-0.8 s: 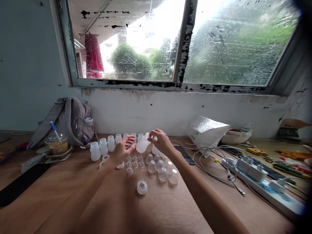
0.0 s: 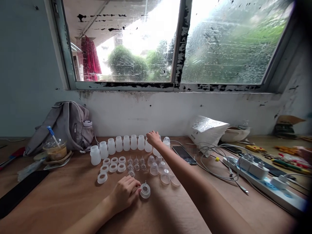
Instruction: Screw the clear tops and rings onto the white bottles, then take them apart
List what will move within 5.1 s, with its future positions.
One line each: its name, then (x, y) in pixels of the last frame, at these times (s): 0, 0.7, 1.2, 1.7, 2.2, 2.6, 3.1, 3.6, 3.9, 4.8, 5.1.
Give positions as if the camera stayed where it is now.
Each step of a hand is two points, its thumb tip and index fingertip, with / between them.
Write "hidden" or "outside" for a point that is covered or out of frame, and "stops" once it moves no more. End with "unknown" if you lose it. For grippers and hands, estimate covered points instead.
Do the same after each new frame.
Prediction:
white screw ring: (145, 192) (145, 192) (142, 198) (141, 196) (141, 195) (140, 194) (122, 189) (133, 191) (134, 191) (112, 178) (112, 178)
clear silicone nipple: (145, 188) (145, 188) (142, 192) (141, 191) (141, 190) (141, 191) (123, 186) (133, 186) (138, 181) (139, 174) (138, 174)
left hand: (139, 190)/(141, 189) (136, 187)/(138, 188) (135, 186)/(138, 186) (137, 187)/(141, 186) (138, 189)/(142, 186) (141, 198)/(143, 189) (121, 191)/(123, 183) (129, 191)/(129, 187) (128, 196)/(133, 189) (113, 171)/(114, 173) (113, 172)/(114, 174)
right hand: (150, 138)/(148, 139) (139, 160)/(142, 158) (140, 193)/(142, 190) (141, 189)/(142, 188) (143, 188)/(142, 187) (144, 196)/(142, 190) (142, 188)/(140, 183) (135, 186)/(133, 183) (139, 176)/(136, 175) (142, 175)/(140, 171) (142, 174)/(140, 171)

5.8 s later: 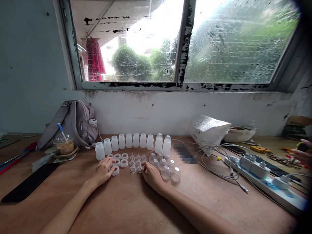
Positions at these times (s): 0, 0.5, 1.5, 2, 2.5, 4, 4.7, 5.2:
white bottle: (158, 146) (158, 146) (157, 142) (142, 173) (141, 177) (132, 182) (139, 177) (142, 182)
clear dome cap: (159, 136) (159, 136) (160, 134) (151, 166) (152, 170) (157, 174) hidden hidden
white screw ring: (159, 140) (159, 140) (159, 137) (146, 169) (145, 172) (139, 166) (145, 171) (148, 176)
clear silicone nipple: hidden hidden hidden hidden hidden (141, 161) (149, 169) (151, 174)
left hand: (115, 166)/(116, 164) (116, 166)/(118, 164) (123, 169)/(128, 166) (148, 177)/(145, 164) (149, 181)/(147, 172) (135, 163)/(144, 168) (140, 179)/(141, 170) (140, 187)/(143, 176)
right hand: (144, 170)/(142, 167) (145, 166)/(142, 162) (158, 138)/(158, 131) (149, 167)/(150, 162) (150, 174)/(148, 166) (156, 176)/(154, 168) (148, 173)/(147, 172) (147, 179)/(148, 176)

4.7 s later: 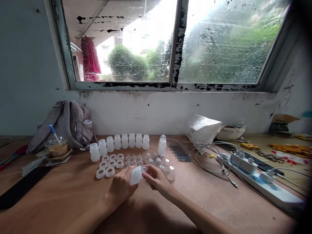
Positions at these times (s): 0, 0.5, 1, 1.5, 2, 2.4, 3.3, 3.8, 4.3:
white bottle: (135, 177) (137, 183) (130, 192) (131, 194) (130, 190) (132, 168) (153, 139) (152, 144) (152, 145)
white screw ring: (140, 172) (143, 176) (142, 176) (143, 178) (146, 170) (143, 188) (144, 188) (142, 185) (140, 181)
clear silicone nipple: (143, 169) (146, 174) (145, 172) (146, 174) (148, 166) (144, 183) (144, 184) (143, 183) (142, 179)
left hand: (135, 180)/(136, 170) (135, 188)/(138, 177) (139, 197)/(141, 189) (139, 198)/(142, 191) (134, 185)/(142, 182) (130, 165)/(136, 161) (142, 186)/(141, 172) (143, 193)/(143, 180) (140, 187)/(142, 175)
right hand: (142, 173)/(142, 172) (142, 179)/(143, 176) (149, 171)/(151, 170) (148, 171)/(150, 173) (152, 165)/(151, 165) (144, 180)/(143, 181) (157, 140)/(156, 140) (154, 140)/(153, 141) (153, 139)/(153, 138)

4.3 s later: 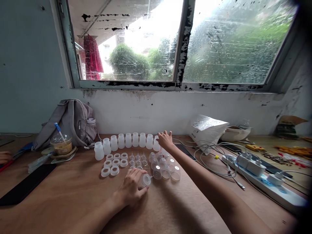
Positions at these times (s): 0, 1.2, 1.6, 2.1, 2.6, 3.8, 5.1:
white screw ring: (146, 181) (141, 185) (140, 184) (126, 173) (124, 171) (124, 170) hidden
clear silicone nipple: (148, 179) (145, 185) (144, 184) (144, 179) (143, 180) (146, 167) (148, 168)
white bottle: (168, 149) (168, 149) (168, 149) (168, 149) (168, 149) (168, 149) (155, 140)
clear dome cap: (168, 138) (168, 138) (168, 138) (168, 138) (168, 138) (168, 138) (164, 131)
white screw ring: (168, 141) (168, 141) (168, 141) (168, 141) (168, 141) (168, 141) (161, 133)
left hand: (147, 187)/(148, 174) (141, 191)/(142, 183) (140, 190)/(142, 180) (127, 176)/(129, 170) (125, 175)/(127, 167) (125, 173)/(128, 165) (133, 166)/(132, 155)
right hand: (158, 138)/(158, 137) (148, 188)/(144, 184) (150, 188)/(143, 183) (148, 183)/(143, 178) (146, 178)/(144, 179) (149, 166)/(148, 167) (160, 134)/(162, 128)

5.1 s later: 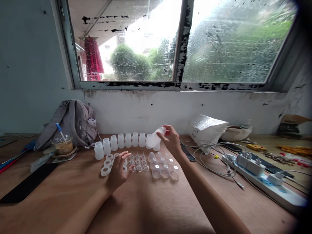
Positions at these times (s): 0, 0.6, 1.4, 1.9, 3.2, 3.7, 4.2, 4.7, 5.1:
white bottle: (154, 140) (137, 187) (135, 187) (137, 188) (132, 183) (132, 179) (133, 179) (132, 175) (132, 175)
clear dome cap: (162, 131) (140, 162) (173, 143) (174, 161) (174, 157) stops
white screw ring: (159, 133) (140, 170) (142, 170) (143, 169) (136, 162) (135, 161) (137, 163) (139, 159) (140, 159)
clear silicone nipple: hidden hidden (144, 166) (144, 165) (137, 157) (136, 155) (139, 157) (141, 155) (142, 154)
left hand: (132, 166)/(130, 155) (147, 180)/(145, 174) (140, 175)/(146, 178) (143, 176)/(146, 176) (132, 186)/(140, 180) (134, 183)/(139, 178) (137, 181)/(141, 177) (134, 169)/(140, 171) (135, 170)/(140, 170)
right hand: (158, 134)/(160, 128) (135, 156)/(142, 164) (170, 142)/(172, 144) (171, 154)/(172, 156) (132, 161)/(134, 161) (140, 154)/(139, 154) (140, 153)/(143, 156) (143, 151)/(142, 155) (142, 151)/(143, 155)

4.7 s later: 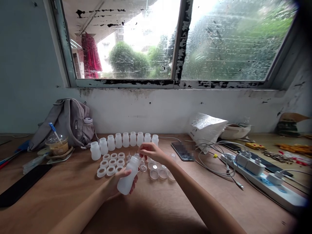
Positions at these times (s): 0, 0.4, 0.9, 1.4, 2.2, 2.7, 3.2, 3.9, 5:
white bottle: (127, 178) (128, 178) (126, 167) (129, 166) (165, 145) stops
white screw ring: (136, 160) (137, 160) (142, 165) (142, 180) (142, 180) (143, 186) (136, 177) (128, 169) (94, 165)
clear silicone nipple: (137, 155) (139, 155) (143, 161) (142, 176) (142, 177) (143, 183) (137, 175) (132, 166) (137, 176)
left hand: (131, 171)/(137, 172) (131, 171)/(137, 171) (129, 164)/(132, 162) (134, 165)/(131, 157) (141, 185)/(143, 175) (143, 192)/(143, 181) (137, 182)/(139, 172) (129, 171)/(132, 163) (95, 166)/(95, 160)
right hand: (140, 152)/(139, 155) (139, 152)/(140, 155) (145, 160)/(145, 160) (138, 156)/(137, 153) (168, 141)/(167, 141) (166, 143)/(164, 140) (150, 143)/(149, 144) (135, 169)/(134, 167) (141, 180)/(137, 174)

